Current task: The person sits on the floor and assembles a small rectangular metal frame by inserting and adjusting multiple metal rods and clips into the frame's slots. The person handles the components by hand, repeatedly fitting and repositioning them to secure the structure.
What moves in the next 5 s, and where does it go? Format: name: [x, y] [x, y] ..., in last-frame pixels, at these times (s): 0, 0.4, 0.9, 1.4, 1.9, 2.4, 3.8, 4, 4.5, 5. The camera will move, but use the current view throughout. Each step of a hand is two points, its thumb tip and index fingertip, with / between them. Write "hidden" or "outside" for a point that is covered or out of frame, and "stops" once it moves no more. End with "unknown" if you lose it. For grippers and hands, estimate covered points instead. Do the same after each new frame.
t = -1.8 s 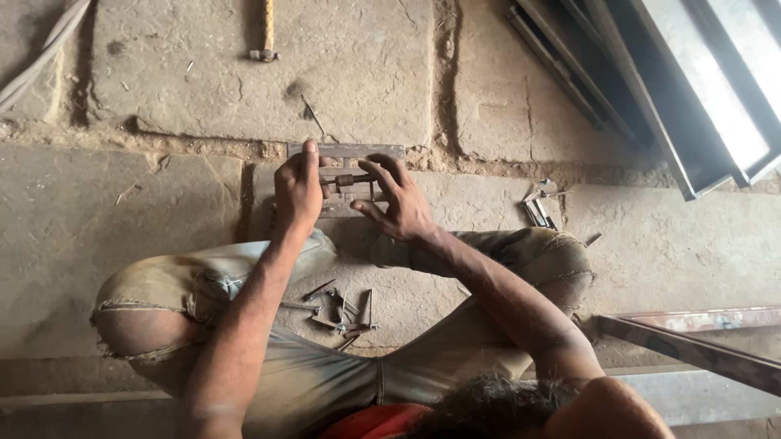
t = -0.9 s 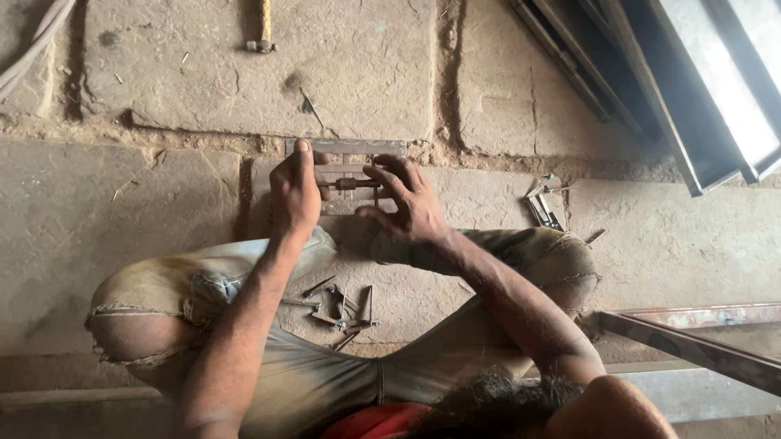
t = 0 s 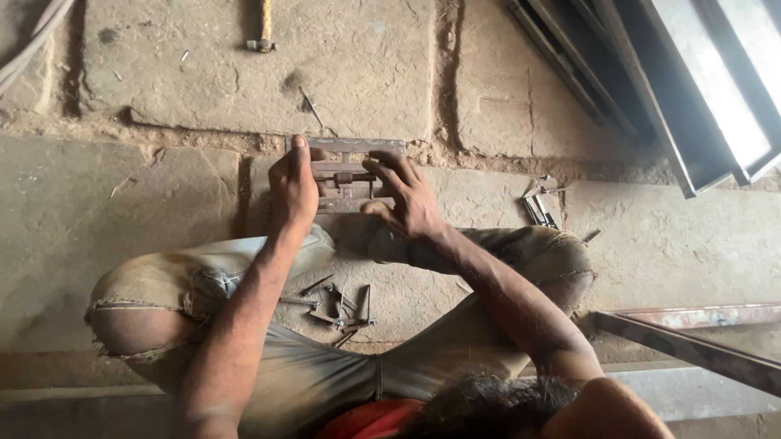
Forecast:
T-handle tap wrench: [348, 178] [359, 197] [353, 187] [366, 196] [358, 189] [357, 191] hidden hidden hidden hidden
left hand: [301, 139]/[328, 158] [337, 167]/[337, 177] [312, 144]/[338, 165] [351, 173]/[348, 180] [324, 150]/[343, 173] [321, 150]/[343, 171] [370, 183]/[349, 201] stops
right hand: [362, 206]/[370, 162] [378, 175]/[367, 201] [368, 224]/[368, 168] [380, 169]/[376, 211] [370, 203]/[360, 172] [378, 199]/[355, 194] [353, 223]/[358, 216] [352, 225]/[357, 212] [354, 227]/[356, 208] [356, 222]/[353, 202]

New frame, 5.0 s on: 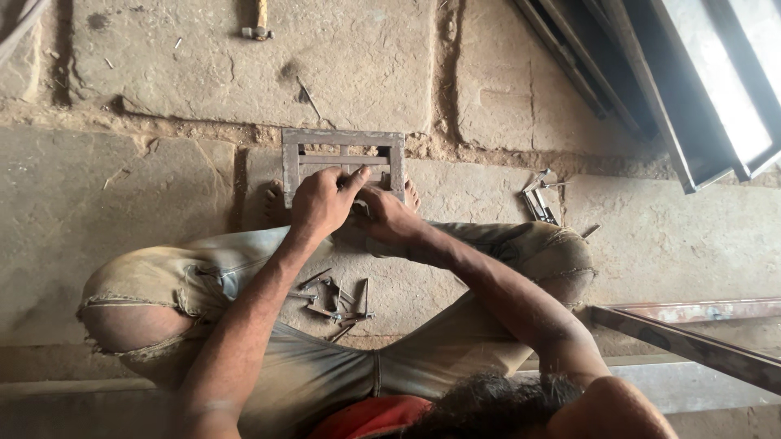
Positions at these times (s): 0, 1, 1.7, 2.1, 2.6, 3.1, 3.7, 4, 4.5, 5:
left hand: [367, 173]/[347, 190] [372, 176]/[352, 192] [374, 178]/[352, 199] [370, 178]/[348, 202] [361, 180]/[340, 204] [362, 178]/[341, 200] [360, 183]/[352, 205] [353, 168]/[357, 199] stops
right hand: [353, 217]/[349, 196] [359, 213]/[358, 199] [361, 213]/[353, 206] [356, 214]/[361, 196] [375, 221]/[355, 227] [353, 230]/[340, 220] [352, 226]/[354, 226] [371, 215]/[362, 223] [354, 222]/[346, 213] [353, 221]/[349, 207]

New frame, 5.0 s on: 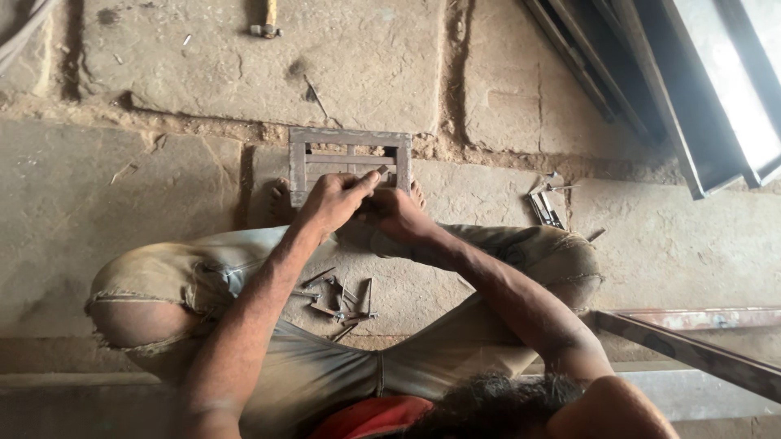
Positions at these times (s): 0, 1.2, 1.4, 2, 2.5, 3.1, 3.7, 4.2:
T-handle tap wrench: hidden [373, 210] [372, 204] [374, 206] hidden hidden [438, 151] [652, 181]
flat metal bracket: [381, 171] [372, 171] [373, 169] [370, 170] [369, 172] [368, 172] [356, 220] hidden
left hand: [371, 178]/[364, 201] [365, 179]/[371, 195] [365, 179]/[372, 195] [361, 179]/[370, 192] [360, 177]/[370, 191] [358, 179]/[369, 191] [351, 216]/[342, 223] [346, 256]/[340, 253]
right hand: [356, 220]/[353, 206] [359, 218]/[355, 199] [367, 214]/[367, 197] [363, 214]/[365, 197] [356, 216]/[354, 205] [355, 222]/[354, 214] [435, 160]/[441, 167] [596, 190]/[586, 182]

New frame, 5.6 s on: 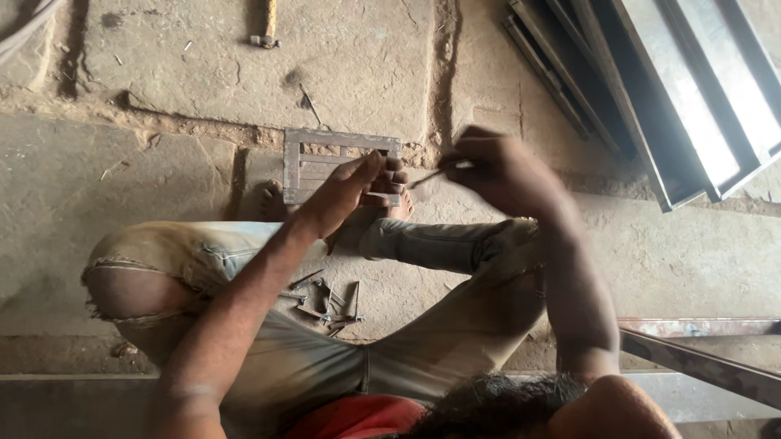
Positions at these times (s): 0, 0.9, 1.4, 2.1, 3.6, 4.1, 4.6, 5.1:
flat metal bracket: [383, 199] [334, 157] [342, 162] [353, 178] [353, 181] [353, 175] [352, 169] [362, 166]
thin metal bolt: [427, 178] [342, 171] [350, 182] [365, 182] [365, 189] [363, 188] [361, 187] [377, 168]
left hand: [380, 169]/[398, 179] [332, 167]/[343, 167] [341, 174]/[348, 171] [358, 195]/[360, 155] [336, 156]/[350, 177] [377, 218]/[376, 175] [368, 177]/[368, 172] [343, 162]/[348, 121]
right hand: [450, 174]/[443, 167] [366, 198]/[346, 177] [367, 196]/[354, 187] [382, 178]/[378, 175] [373, 205]/[368, 200] [385, 187]/[379, 189] [374, 209]/[367, 198] [389, 177]/[385, 172]

